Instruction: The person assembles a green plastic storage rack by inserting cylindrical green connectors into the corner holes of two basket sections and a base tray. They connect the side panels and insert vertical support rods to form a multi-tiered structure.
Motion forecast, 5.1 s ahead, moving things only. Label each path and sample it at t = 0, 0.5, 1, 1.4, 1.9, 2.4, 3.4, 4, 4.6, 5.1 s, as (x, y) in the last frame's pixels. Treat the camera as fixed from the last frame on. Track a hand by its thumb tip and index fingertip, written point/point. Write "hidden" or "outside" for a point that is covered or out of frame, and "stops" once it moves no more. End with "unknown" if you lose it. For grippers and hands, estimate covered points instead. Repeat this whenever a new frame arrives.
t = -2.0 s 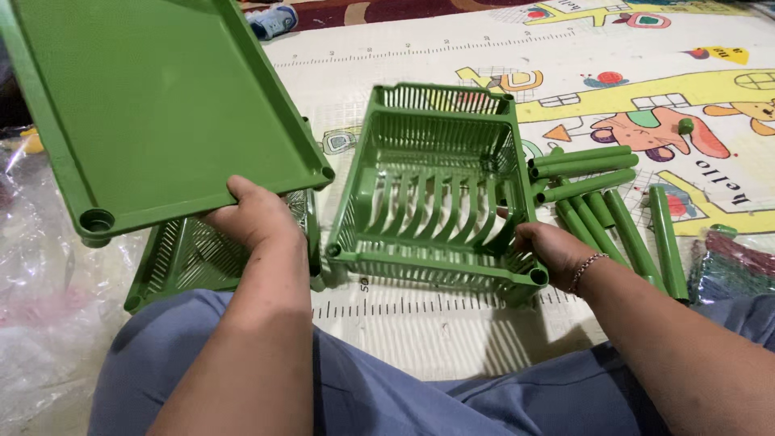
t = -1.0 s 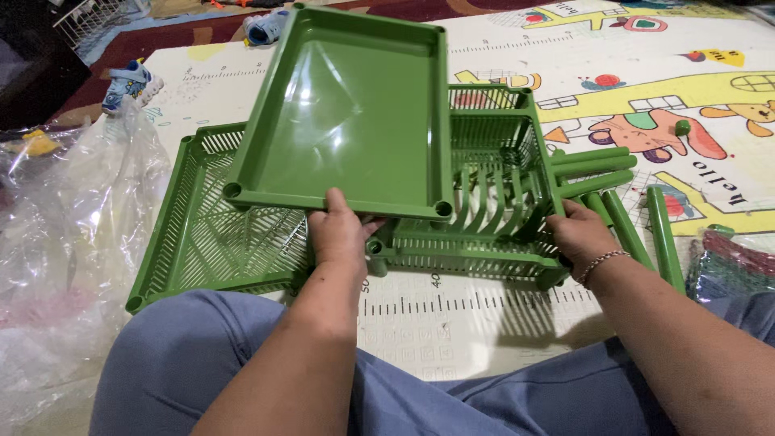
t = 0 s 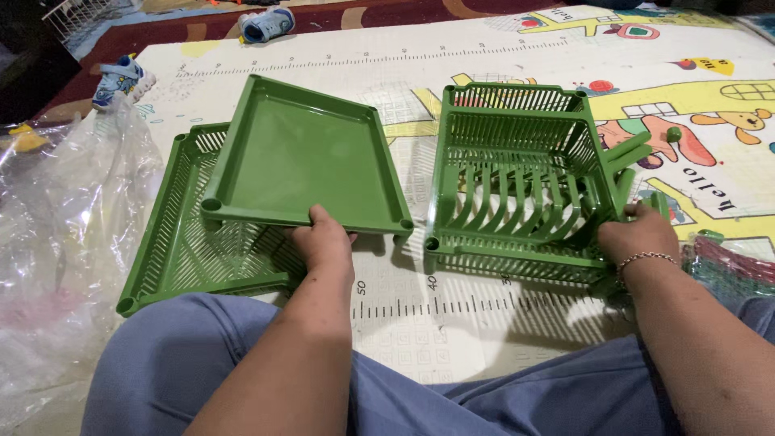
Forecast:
green solid base tray: (309, 155) (347, 175) (369, 177) (372, 149) (371, 165) (370, 155) stops
shallow green slotted basket: (212, 230) (212, 230) (212, 230) (212, 230) (212, 230) (219, 213) (204, 201) (149, 161) (126, 133) (112, 160)
left hand: (316, 206)/(322, 209) (348, 227)/(354, 238) (260, 256)/(291, 244) (253, 203)/(289, 205) (274, 206)/(255, 217) (287, 225)/(273, 233) (261, 236)/(251, 253) (212, 208)/(196, 227) (133, 183)/(107, 195) (60, 204)/(26, 216)
right hand: (608, 231)/(625, 212) (597, 226)/(629, 199) (583, 223)/(598, 195) (568, 222)/(581, 201) (567, 225)/(576, 204) (504, 229)/(516, 222) (497, 241)/(508, 238) stops

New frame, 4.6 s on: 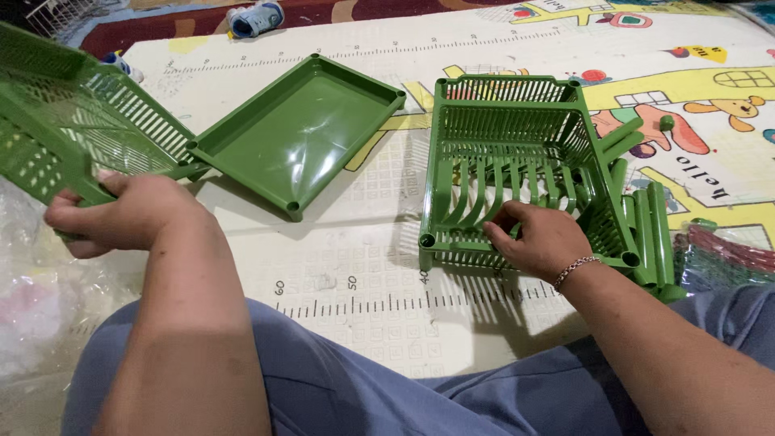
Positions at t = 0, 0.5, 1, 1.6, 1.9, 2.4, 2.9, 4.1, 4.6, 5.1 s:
green solid base tray: (300, 131) (300, 131) (300, 131) (263, 129) (270, 129) (271, 125) (252, 208) (244, 212) stops
shallow green slotted basket: (85, 121) (77, 150) outside outside outside outside outside (433, 101) (422, 104) (422, 105)
short green connector: hidden hidden hidden hidden hidden hidden hidden (538, 149) (525, 151) (516, 152)
left hand: (105, 176)/(77, 188) (29, 199)/outside (127, 170)/(110, 198) (114, 162)/(62, 213) (56, 160)/(38, 208) outside (37, 144)/(27, 183) (367, 218)/(359, 190) (359, 215)/(354, 210) (350, 214)/(347, 194)
right hand: (487, 230)/(497, 230) (487, 232)/(496, 229) (377, 234)/(376, 214) (250, 218)/(282, 207) (254, 228)/(265, 195) (290, 175)/(309, 166) (332, 234)/(343, 216) (501, 176)/(490, 191) (517, 165)/(531, 158) (516, 162)/(528, 139)

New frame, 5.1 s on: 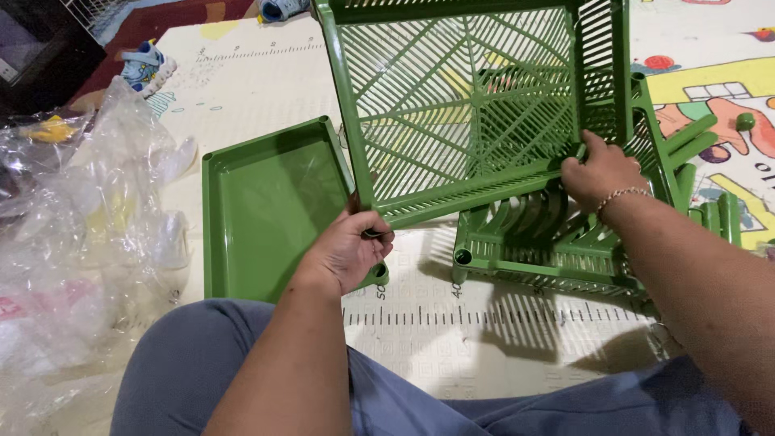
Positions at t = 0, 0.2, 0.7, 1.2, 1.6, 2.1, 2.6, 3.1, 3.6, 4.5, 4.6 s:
shallow green slotted basket: (472, 103) (480, 100) (481, 101) (482, 99) (481, 98) (482, 96) (477, 99) (476, 97) (479, 98) (469, 97) (450, 99)
short green connector: (574, 154) (573, 147) (577, 149) (580, 151) (552, 161) (546, 163) (541, 155) (564, 146) (586, 137) (626, 147) (667, 139)
left hand: (385, 221)/(382, 197) (384, 222)/(378, 181) (384, 222)/(378, 182) (388, 223)/(382, 179) (390, 223)/(387, 185) (395, 223)/(389, 181) (395, 224)/(392, 185) (400, 232)/(393, 187) (399, 227)/(391, 182) (389, 218)/(378, 182) (381, 207)/(377, 191)
right hand: (572, 165)/(587, 137) (558, 164)/(580, 148) (563, 167)/(574, 147) (574, 165)/(581, 153) (576, 163)/(574, 161) (551, 164)/(574, 168) (538, 158)/(562, 158) (558, 161)/(580, 171) (578, 155)/(594, 145) (606, 154)/(618, 154) (652, 138)/(660, 143)

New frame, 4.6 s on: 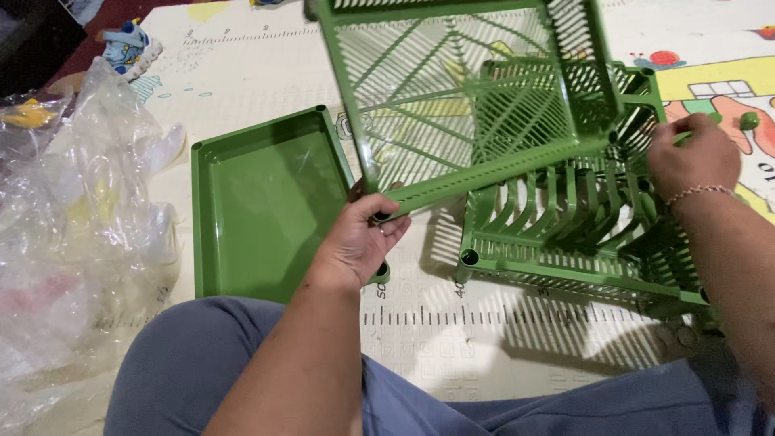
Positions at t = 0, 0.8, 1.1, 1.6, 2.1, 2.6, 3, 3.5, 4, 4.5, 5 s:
green dish rack basket with plate dividers: (569, 188) (582, 185) (586, 181) (608, 147) (547, 157) (533, 175) (538, 188) (532, 188) (533, 191) (541, 195) (544, 178)
shallow green slotted basket: (466, 91) (385, 75) (362, 95) (316, 111) (389, 154) (388, 148) stops
left hand: (391, 202)/(386, 186) (355, 189)/(361, 186) (345, 189)/(350, 191) (335, 185)/(338, 185) (425, 241)/(436, 248) (435, 202)/(451, 219) (436, 212)/(444, 227) (433, 208)/(433, 224) (428, 204)/(441, 222) (428, 204)/(439, 219) (421, 201)/(435, 206)
right hand: (665, 137)/(671, 142) (661, 197)/(683, 210) (670, 192)/(686, 207) (675, 171)/(656, 190) (623, 183)/(610, 202) (601, 200)/(609, 212) (594, 164)/(598, 165) (553, 162)/(563, 175) (587, 196)/(576, 195) (645, 180)/(640, 174) (630, 187)/(630, 220)

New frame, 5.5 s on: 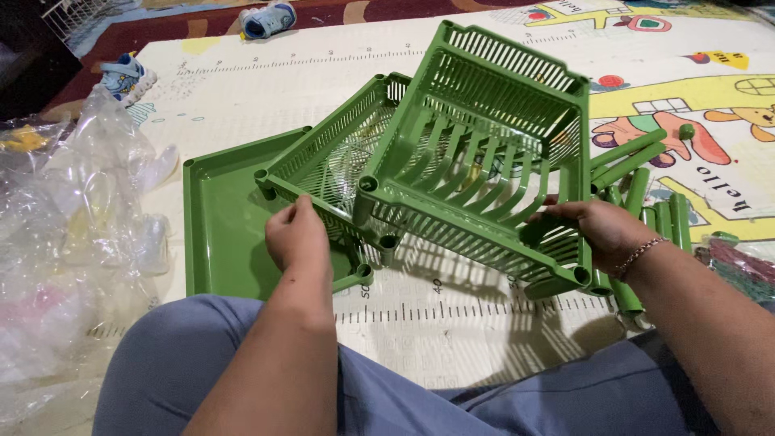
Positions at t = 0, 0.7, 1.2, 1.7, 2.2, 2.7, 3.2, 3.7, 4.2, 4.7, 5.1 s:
green solid base tray: (254, 220) (254, 220) (241, 202) (234, 202) (234, 202) (234, 202) (244, 197) (249, 199) (230, 203) stops
green dish rack basket with plate dividers: (487, 157) (510, 148) (495, 149) (487, 158) (485, 160) (483, 170) (466, 165) (439, 168) (440, 177) (459, 182) (472, 199)
shallow green slotted basket: (351, 157) (403, 179) (403, 179) (403, 179) (403, 163) (414, 195) (388, 196) stops
left hand: (305, 188)/(304, 203) (448, 273)/(449, 270) (313, 250)/(324, 258) (259, 227)/(245, 259) (331, 230)/(327, 210) (339, 228)/(328, 246) (306, 251)/(289, 255) (306, 232)/(294, 254) (335, 160)/(370, 185) (377, 188)/(396, 196) (381, 208)/(404, 202)
right hand: (555, 207)/(533, 217) (576, 205)/(552, 205) (564, 211)/(544, 213) (559, 222)/(538, 216) (562, 226)/(538, 222) (561, 221)/(542, 211) (548, 224)/(525, 215) (524, 222)/(503, 211) (529, 217)/(509, 211) (552, 221)/(526, 220) (563, 177)/(532, 205)

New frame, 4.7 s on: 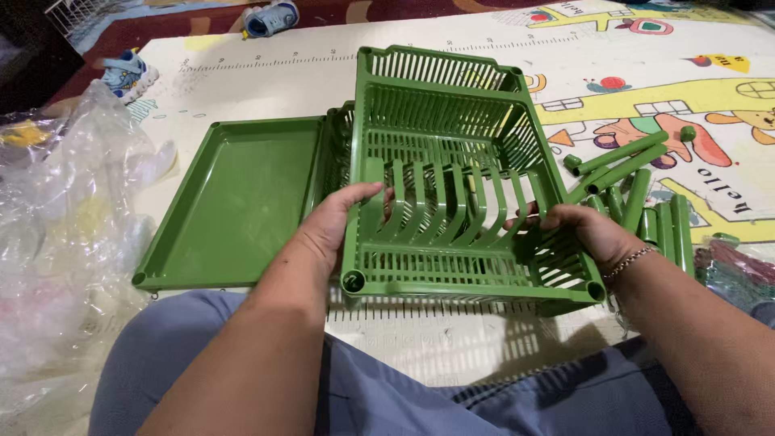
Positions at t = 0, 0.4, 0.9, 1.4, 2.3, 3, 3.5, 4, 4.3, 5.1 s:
green dish rack basket with plate dividers: (458, 182) (470, 199) (486, 211) (488, 210) (484, 206) (435, 164) (404, 159) (380, 146) (345, 132) (329, 129)
short green connector: hidden hidden hidden hidden hidden (487, 251) (487, 251) (487, 251) (487, 251) (449, 211)
short green flanged connector: hidden hidden hidden hidden hidden hidden hidden (520, 210) (484, 155) (618, 220)
left hand: (375, 186)/(394, 194) (379, 206)/(402, 201) (385, 214)/(413, 208) (389, 217)/(414, 211) (391, 214)/(417, 205) (363, 197)/(382, 185) (349, 191)/(362, 182) (321, 178)/(338, 166) (304, 172)/(316, 156) (296, 164)/(310, 165)
right hand: (550, 222)/(524, 221) (561, 178)/(530, 206) (595, 203)/(596, 208) (608, 230)/(646, 209) (601, 251)/(611, 241) (597, 257)/(609, 264) (584, 232)/(595, 217) (524, 193)/(533, 175) (498, 177)/(484, 135) (478, 241)/(473, 224)

